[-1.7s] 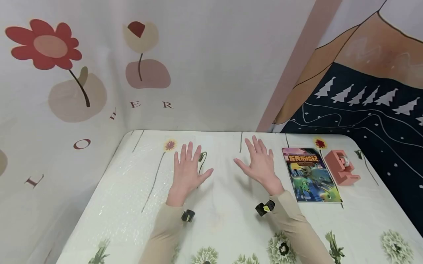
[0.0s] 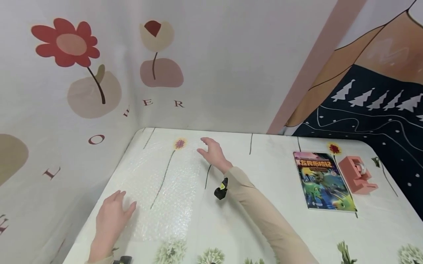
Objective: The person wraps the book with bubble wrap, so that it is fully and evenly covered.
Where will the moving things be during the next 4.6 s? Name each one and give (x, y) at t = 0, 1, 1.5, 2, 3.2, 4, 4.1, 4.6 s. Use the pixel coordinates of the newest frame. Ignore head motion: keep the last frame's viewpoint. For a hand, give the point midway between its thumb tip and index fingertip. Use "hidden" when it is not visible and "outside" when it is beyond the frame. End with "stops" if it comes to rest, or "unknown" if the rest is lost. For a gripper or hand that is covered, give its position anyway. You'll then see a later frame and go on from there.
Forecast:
clear bubble wrap sheet: (159, 185) (159, 185) (157, 186) (157, 186) (171, 192) (193, 192) (196, 192) (214, 194)
left hand: (122, 200) (94, 214) (93, 216) (89, 215) (102, 209) (127, 199) (130, 198) (149, 192)
right hand: (193, 144) (191, 142) (191, 141) (190, 137) (218, 140) (248, 145) (253, 147) (274, 158)

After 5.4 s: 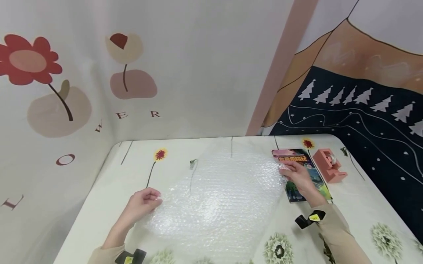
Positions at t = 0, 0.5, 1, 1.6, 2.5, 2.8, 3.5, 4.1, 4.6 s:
clear bubble wrap sheet: (218, 199) (226, 201) stops
left hand: (154, 200) (164, 199) (167, 198) (169, 197) (233, 196) (257, 199) (289, 204) (290, 197) (283, 192)
right hand: (276, 166) (282, 169) (283, 170) (286, 171) (312, 178) (317, 181) (319, 186) stops

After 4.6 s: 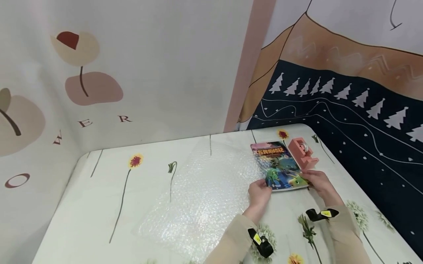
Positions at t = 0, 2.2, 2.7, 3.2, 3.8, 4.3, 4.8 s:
colorful illustrated book: (279, 166) (292, 165) (263, 162) (236, 165) (220, 177) (217, 185) (215, 187)
left hand: (263, 184) (266, 190) (240, 188) (212, 190) (194, 202) (191, 209) (189, 210)
right hand: (296, 173) (314, 178) (284, 173) (255, 176) (236, 190) (232, 198) (231, 201)

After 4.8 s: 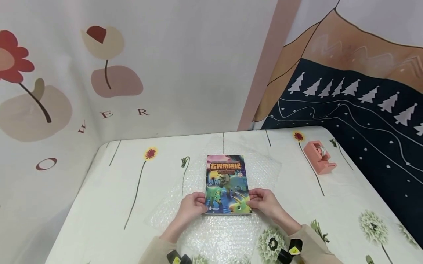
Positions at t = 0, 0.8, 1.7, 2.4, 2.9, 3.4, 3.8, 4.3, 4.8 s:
left hand: (200, 205) (199, 207) (208, 182) (208, 185) (208, 183) (209, 181) (209, 185) (207, 187) (201, 195)
right hand: (242, 200) (243, 201) (222, 256) outside (224, 222) (222, 191) (219, 188) stops

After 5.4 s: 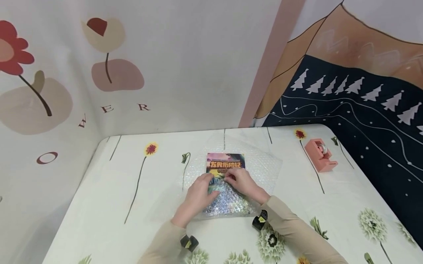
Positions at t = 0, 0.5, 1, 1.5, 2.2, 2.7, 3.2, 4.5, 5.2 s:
right hand: (218, 180) (219, 180) (222, 171) (221, 139) (219, 135) (219, 149) (219, 166) (220, 177) (254, 152)

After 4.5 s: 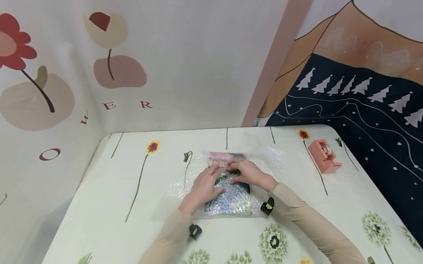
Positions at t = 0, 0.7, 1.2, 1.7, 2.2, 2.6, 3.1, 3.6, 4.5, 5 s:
left hand: (217, 180) (218, 180) (218, 181) (218, 181) (218, 181) (218, 181) (221, 180) (220, 182) (212, 183) (152, 195)
right hand: (222, 177) (257, 152) (272, 159) (247, 154) (227, 155) (218, 158) (216, 156) (221, 156) (227, 172) (226, 173)

